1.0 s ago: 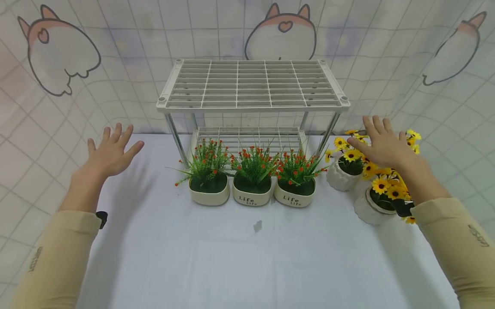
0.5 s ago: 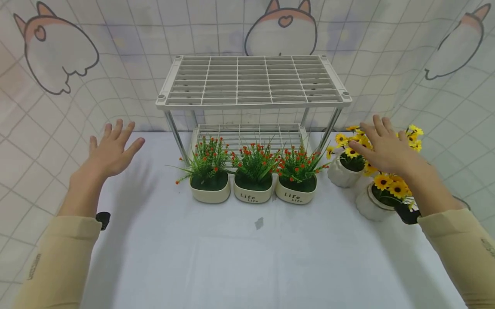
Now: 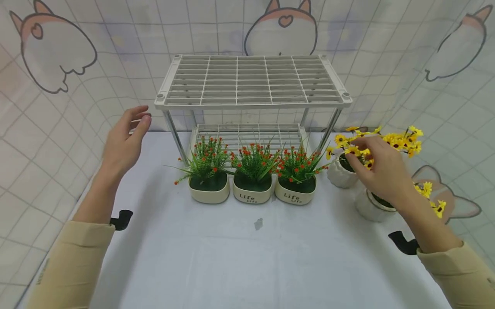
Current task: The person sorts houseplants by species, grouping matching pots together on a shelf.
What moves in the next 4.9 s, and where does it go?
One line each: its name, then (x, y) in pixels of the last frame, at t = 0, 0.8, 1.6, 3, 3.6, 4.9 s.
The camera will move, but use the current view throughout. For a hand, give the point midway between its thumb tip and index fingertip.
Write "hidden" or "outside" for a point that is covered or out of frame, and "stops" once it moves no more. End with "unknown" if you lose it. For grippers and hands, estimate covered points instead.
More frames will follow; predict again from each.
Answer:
red-flowered plant in cream oval pot: (296, 185) (296, 185) (296, 185) (314, 157) (318, 160) (266, 74)
left hand: (152, 114) (163, 100) (167, 96) stops
right hand: (345, 153) (315, 186) (302, 183) (320, 160) (325, 163) (281, 81)

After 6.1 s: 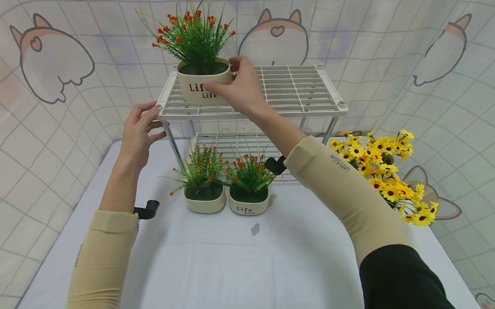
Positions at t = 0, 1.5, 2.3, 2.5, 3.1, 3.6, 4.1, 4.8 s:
red-flowered plant in cream oval pot: (249, 195) (249, 195) (249, 195) (249, 195) (249, 194) (252, 194) (263, 193) (273, 183)

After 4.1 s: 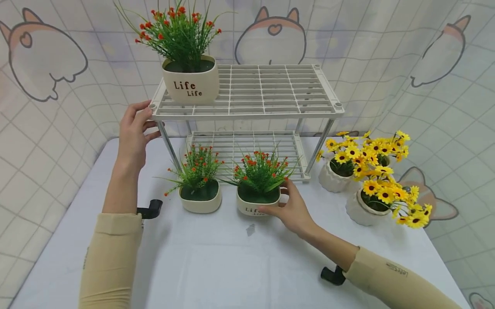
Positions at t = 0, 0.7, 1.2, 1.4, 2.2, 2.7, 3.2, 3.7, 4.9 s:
red-flowered plant in cream oval pot: (258, 194) (268, 184) (268, 162) (268, 150) (261, 81) (256, 71) (251, 68) stops
right hand: (266, 191) (279, 181) (282, 159) (281, 144) (274, 86) (266, 72) (262, 70) (258, 100) (218, 189)

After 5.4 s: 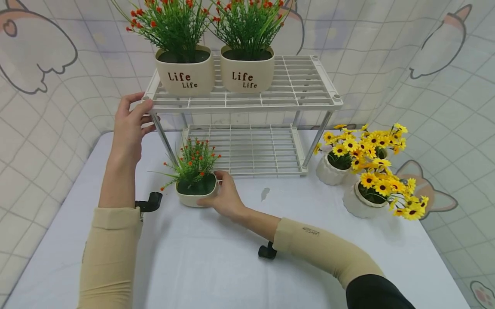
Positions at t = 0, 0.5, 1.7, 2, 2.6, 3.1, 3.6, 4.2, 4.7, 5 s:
red-flowered plant in cream oval pot: (196, 185) (197, 186) (224, 190) (231, 187) (255, 166) (278, 128) (301, 85) (313, 61) (306, 57) (304, 57)
right hand: (207, 184) (206, 184) (234, 185) (243, 183) (268, 161) (290, 130) (315, 88) (324, 65) (318, 60) (318, 59)

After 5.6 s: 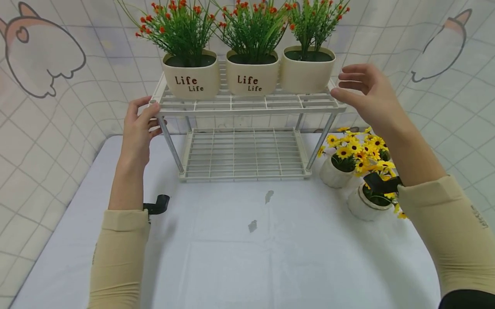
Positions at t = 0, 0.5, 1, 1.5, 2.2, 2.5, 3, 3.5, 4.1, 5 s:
yellow daisies in round white pot: (376, 197) (376, 197) (376, 197) (376, 197) (376, 197) (376, 197) (373, 194) (373, 191) (374, 190) (361, 189)
right hand: (333, 83) (352, 127) (380, 173) (399, 198) (379, 203) (373, 198) (375, 191) (372, 187) (374, 187) (357, 188)

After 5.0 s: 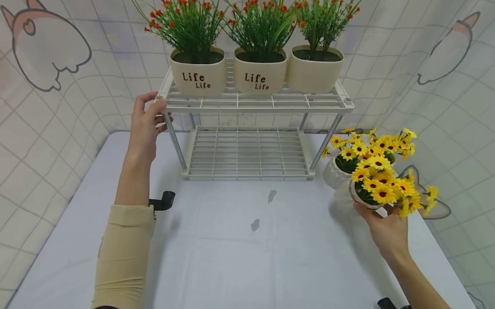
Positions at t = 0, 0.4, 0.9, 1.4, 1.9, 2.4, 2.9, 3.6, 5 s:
yellow daisies in round white pot: (371, 191) (336, 183) (293, 172) (267, 164) (257, 159) (239, 156) (220, 153) (209, 150) (209, 149)
right hand: (362, 189) (329, 181) (289, 173) (268, 161) (261, 161) (244, 160) (227, 156) (218, 155) (302, 179)

